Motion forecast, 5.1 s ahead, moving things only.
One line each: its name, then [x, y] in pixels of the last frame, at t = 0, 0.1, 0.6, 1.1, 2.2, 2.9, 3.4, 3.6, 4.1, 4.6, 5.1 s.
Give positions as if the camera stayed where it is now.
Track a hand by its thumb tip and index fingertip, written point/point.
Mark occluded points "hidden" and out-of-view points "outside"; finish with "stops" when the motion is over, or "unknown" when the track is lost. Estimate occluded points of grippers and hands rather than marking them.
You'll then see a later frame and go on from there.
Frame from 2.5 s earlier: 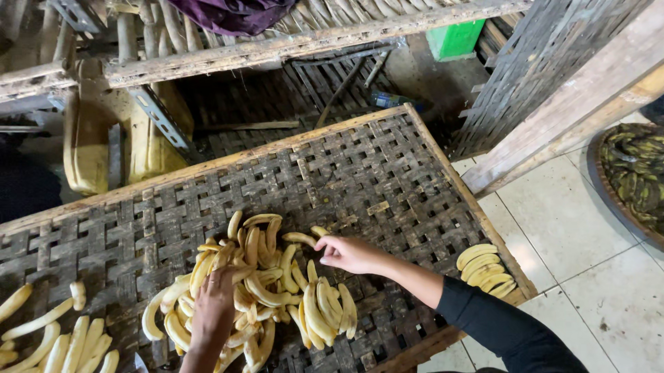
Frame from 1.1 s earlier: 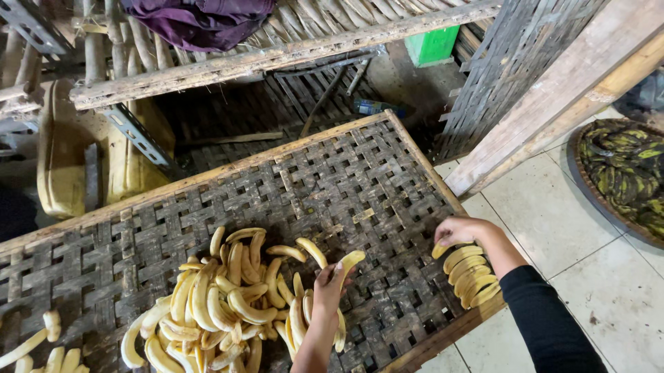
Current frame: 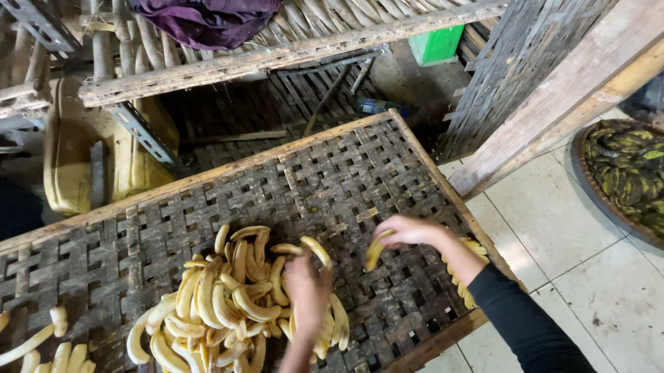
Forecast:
peeled banana slice: [376, 250] [404, 239] [448, 237] hidden [453, 233] [453, 233] hidden hidden hidden hidden hidden
peeled banana slice: hidden hidden [211, 274] [211, 259] [432, 230] [439, 227] stops
peeled banana slice: hidden hidden hidden hidden [335, 277] [347, 269] [396, 217] [432, 211] [432, 223] [438, 217] [438, 217]
peeled banana slice: hidden hidden hidden hidden hidden hidden hidden hidden [174, 280] [299, 263] [327, 244]
left hand: [328, 264]/[310, 252] [268, 267]/[248, 264] [228, 288]/[197, 281] [228, 279]/[233, 271] [317, 267]/[316, 260] [340, 260]/[342, 252] [215, 275]/[195, 273] [202, 283]/[181, 284] [184, 277]/[165, 274] [288, 259]/[293, 256] [318, 259]/[316, 253]
right hand: [378, 244]/[372, 245] [406, 228]/[400, 232] [445, 227]/[443, 227] [381, 216]/[377, 211] [428, 227]/[423, 227] [357, 242]/[349, 224] [410, 206]/[404, 205] [444, 195]/[437, 196] [428, 213]/[427, 215] [339, 243]/[334, 221] [339, 257]/[335, 251]

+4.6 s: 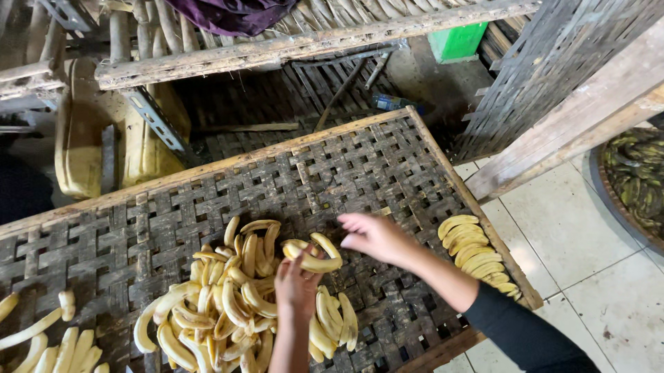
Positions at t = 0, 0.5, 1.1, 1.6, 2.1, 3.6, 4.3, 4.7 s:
peeled banana slice: [311, 261] [340, 243] [438, 209] [451, 212] [451, 212] [451, 212] [451, 212] hidden
peeled banana slice: hidden [329, 249] [371, 244] [369, 228] [385, 188] [448, 200] stops
peeled banana slice: hidden hidden hidden hidden hidden [267, 241] [275, 219] [377, 199]
peeled banana slice: hidden hidden hidden hidden hidden [225, 235] [228, 216] [292, 207]
left hand: [297, 254]/[302, 251] [327, 256]/[325, 250] [348, 234]/[351, 233] [343, 225]/[341, 221] [320, 232]/[307, 219] [223, 239]/[206, 235] [234, 216]/[225, 218] [293, 207]/[295, 211]
right hand: [349, 241]/[345, 219] [348, 255]/[344, 249] [429, 204]/[424, 207] [414, 203]/[412, 201] [381, 186]/[379, 188] [267, 220]/[257, 213] [275, 223]/[279, 224] [376, 201]/[372, 203]

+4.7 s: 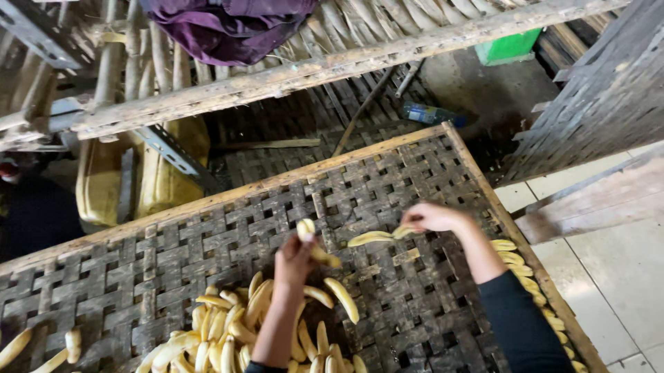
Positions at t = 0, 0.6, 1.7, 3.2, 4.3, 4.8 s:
peeled banana slice: [405, 230] [472, 238] hidden [483, 236] hidden hidden
peeled banana slice: [369, 238] [436, 249] [429, 249] [471, 228] [471, 228] hidden
peeled banana slice: [309, 236] [382, 268] [391, 283] [394, 273] [467, 220] [479, 226]
peeled banana slice: hidden [388, 288] [396, 299] [393, 277] [375, 282] [389, 282]
left hand: [310, 238]/[313, 240] [373, 263]/[375, 264] [379, 273]/[381, 271] [372, 265]/[374, 264] [359, 275]/[364, 267] [373, 274]/[376, 264]
right hand: [405, 229]/[401, 230] [476, 238]/[472, 234] [451, 255]/[457, 245] [408, 273]/[391, 249] [467, 204]/[461, 205] [415, 249]/[405, 228]

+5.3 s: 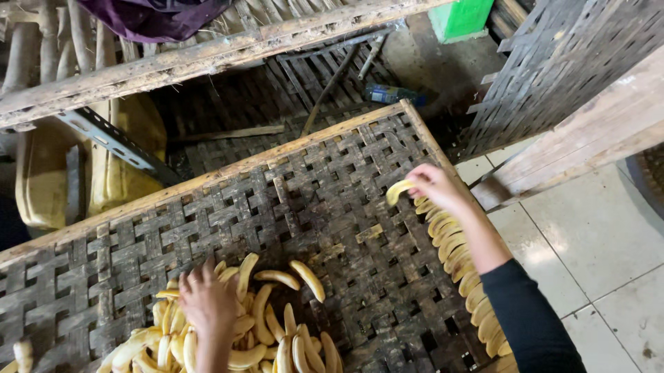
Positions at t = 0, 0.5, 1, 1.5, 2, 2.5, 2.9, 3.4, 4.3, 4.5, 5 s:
peeled banana slice: [398, 190] [421, 183] [423, 184] [426, 185] [426, 185] [426, 185] [426, 185] hidden hidden hidden hidden
peeled banana slice: hidden [212, 270] [311, 260] [319, 245] [418, 177] [415, 179] [422, 176] [422, 176] [422, 176] [422, 176] hidden
peeled banana slice: hidden hidden hidden hidden [330, 256] [331, 256] [332, 257] [417, 167] stops
peeled banana slice: hidden hidden hidden [245, 274] [245, 274] [245, 274] [245, 274] [254, 266] [295, 247] [305, 241] [406, 166]
left hand: [235, 270]/[206, 258] [220, 276]/[202, 276] [292, 259]/[299, 245] [314, 254]/[313, 246] [313, 254]/[315, 245] [317, 255]/[316, 246] [322, 252]/[317, 239] [259, 270]/[245, 260] [294, 253]/[296, 250] [309, 249]/[304, 246] [324, 238]/[327, 236]
right hand: [410, 179]/[406, 178] [437, 178]/[423, 171] [413, 183]/[407, 169] [328, 257]/[319, 241] [424, 163]/[418, 166] [423, 170]/[415, 159] [329, 261]/[325, 247] [428, 158]/[427, 151] [324, 256]/[296, 235] [329, 255]/[311, 232] [407, 160]/[404, 161]

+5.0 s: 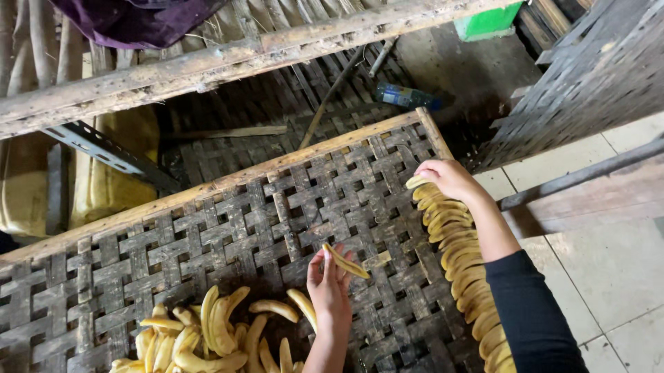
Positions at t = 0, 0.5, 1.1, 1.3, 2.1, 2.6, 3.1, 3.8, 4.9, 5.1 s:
peeled banana slice: [347, 263] [352, 270] [379, 199] [414, 173] [421, 171] [421, 171] [421, 171] [421, 171] hidden hidden
peeled banana slice: hidden hidden hidden [210, 297] [214, 287] [296, 249] [414, 160] stops
peeled banana slice: hidden hidden hidden hidden [233, 306] [233, 304] [232, 302] [281, 256] [393, 169] [413, 154]
left hand: [325, 256]/[329, 252] [332, 262]/[338, 253] [256, 281]/[236, 266] [212, 298]/[190, 288] [213, 293]/[203, 294] [268, 285]/[241, 266] [227, 321]/[211, 307] [261, 273]/[278, 249] [304, 274]/[304, 259] [305, 272]/[302, 254]
right hand: [419, 172]/[416, 172] [418, 176]/[415, 165] [391, 189]/[386, 188] [431, 160]/[425, 158] [353, 191]/[345, 176] [311, 239]/[305, 235] [432, 154]/[426, 147] [299, 267]/[279, 246] [399, 159]/[388, 146] [300, 272]/[290, 255]

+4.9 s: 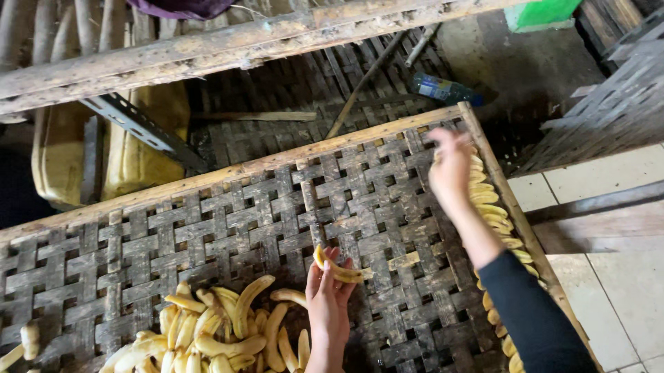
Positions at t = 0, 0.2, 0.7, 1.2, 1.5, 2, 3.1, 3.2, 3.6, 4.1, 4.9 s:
peeled banana slice: [429, 165] [452, 151] [452, 151] [452, 151] [452, 151] hidden hidden hidden hidden hidden hidden
peeled banana slice: [340, 270] [337, 265] [439, 136] [448, 140] [449, 140] [449, 140] [449, 140] [449, 140] [449, 140] [449, 140] hidden
peeled banana slice: [249, 296] [249, 296] [263, 291] [268, 280] [320, 259] [431, 129] [442, 130] stops
peeled banana slice: hidden hidden hidden hidden hidden hidden [274, 316] [269, 323] [323, 289] [342, 256] [434, 125]
left hand: [325, 266]/[325, 250] [326, 263]/[324, 245] [258, 302]/[243, 284] [262, 289]/[255, 279] [311, 273]/[305, 264] [287, 312]/[279, 294] [273, 313]/[265, 304] [279, 316]/[273, 307] [325, 313]/[306, 294] [340, 287]/[311, 266] [329, 259]/[321, 238]
right hand: [433, 155]/[422, 140] [322, 263]/[312, 245] [458, 126]/[450, 121] [471, 137]/[460, 121] [336, 235]/[321, 217] [453, 123]/[445, 112] [320, 297]/[316, 269] [326, 290]/[317, 268] [333, 299]/[329, 268] [339, 268]/[333, 255] [458, 115]/[450, 104]

